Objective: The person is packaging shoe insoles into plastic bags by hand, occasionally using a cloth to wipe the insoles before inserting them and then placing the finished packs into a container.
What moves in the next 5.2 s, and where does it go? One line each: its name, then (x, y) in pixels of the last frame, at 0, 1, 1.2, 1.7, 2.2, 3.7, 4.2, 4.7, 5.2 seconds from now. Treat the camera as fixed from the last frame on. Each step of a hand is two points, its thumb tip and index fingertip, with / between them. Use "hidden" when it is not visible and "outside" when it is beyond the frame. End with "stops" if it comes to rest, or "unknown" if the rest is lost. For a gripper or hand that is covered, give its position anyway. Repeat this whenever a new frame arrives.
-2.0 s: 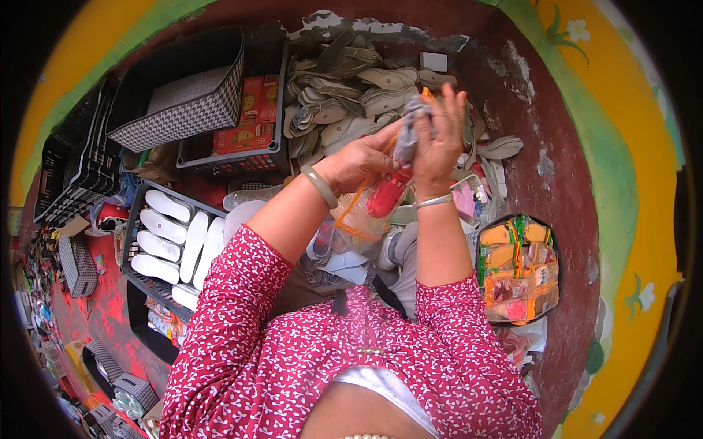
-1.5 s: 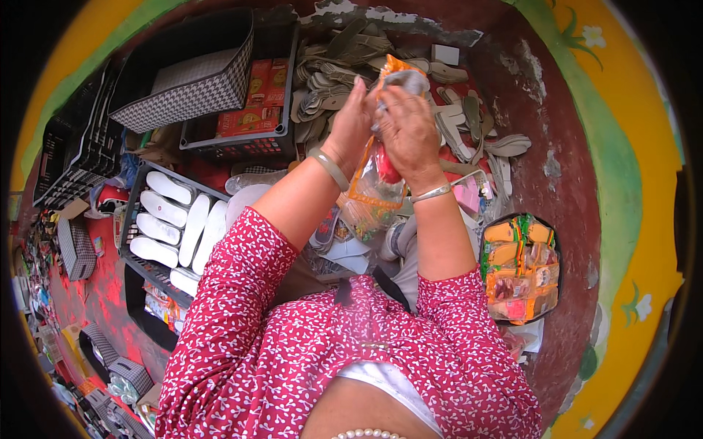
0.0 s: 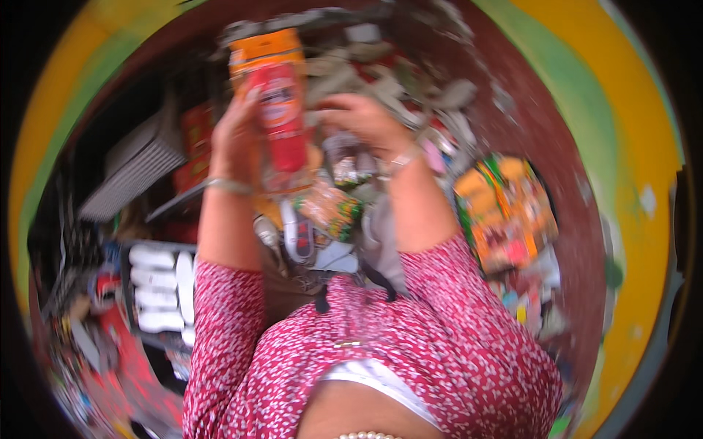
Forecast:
red insoles in a clear and orange plastic bag: (277, 113) (502, 198) (496, 201) (494, 206) (485, 210) (496, 204) (490, 200) stops
gray cloth: (346, 154) (499, 228) (491, 230) hidden hidden hidden hidden hidden hidden
left hand: (257, 93)/(270, 75) (267, 93)/(292, 85) (264, 94)/(289, 86) unknown
right hand: (321, 116)/(314, 113) (507, 201)/(502, 206) (500, 203)/(496, 207) (503, 209)/(515, 200) (485, 214)/(501, 200) (483, 212)/(491, 206) (469, 217)/(477, 207) (481, 209)/(500, 191) (473, 214)/(496, 195)

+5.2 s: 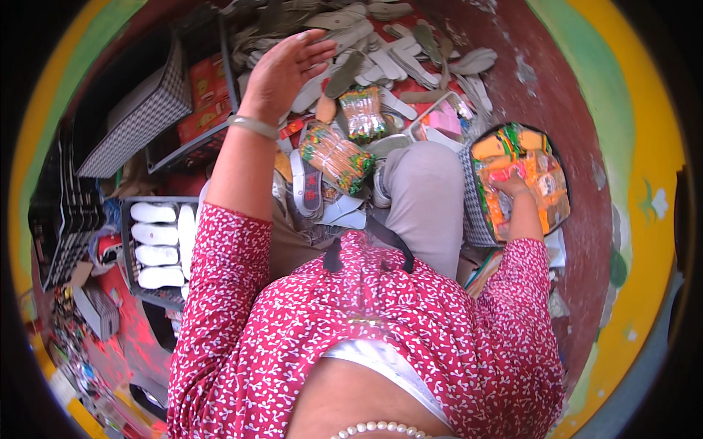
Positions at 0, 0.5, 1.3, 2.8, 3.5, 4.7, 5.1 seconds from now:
gray cloth: hidden (521, 157) (428, 101) (396, 132) (396, 130) (481, 120) (460, 114)
peach insole with red toe and white back: (325, 109) (325, 109) (325, 109) (330, 101) (310, 108) (287, 162) (293, 149)
orange insole with white quilted side: (282, 166) (282, 166) (282, 166) (282, 166) (282, 166) (282, 166) (278, 130)
left hand: (297, 37)/(322, 33) (247, 44)/(272, 45) (283, 101)/(286, 99) (328, 101)/(328, 100) (305, 97)/(323, 91) (274, 157)/(271, 159) (277, 140)/(273, 139)
right hand: (490, 183)/(514, 167) (529, 113)/(519, 117) (457, 56)/(441, 58) (413, 83)/(396, 90) (408, 80)/(393, 86) (519, 88)/(506, 81) (493, 74)/(479, 71)

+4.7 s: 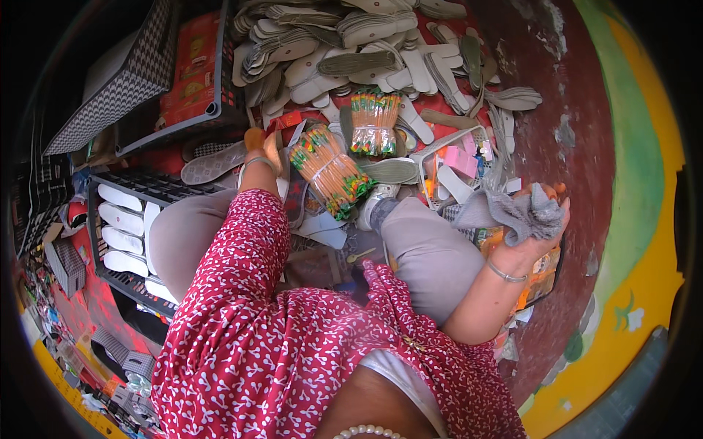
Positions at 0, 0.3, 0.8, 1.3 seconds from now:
gray cloth: (516, 213) (501, 208) (467, 205) (470, 192)
peach insole with red toe and white back: (278, 154) (288, 144) (475, 135) (314, 123)
orange insole with white quilted side: (255, 140) (276, 120) (452, 148) (491, 138)
left hand: (264, 146)/(261, 146) (272, 129)/(268, 127) (425, 148)/(442, 128) (320, 64)/(365, 74)
right hand: (568, 201)/(560, 188) (555, 182)/(544, 173) (484, 159)/(473, 137) (506, 147)/(499, 137)

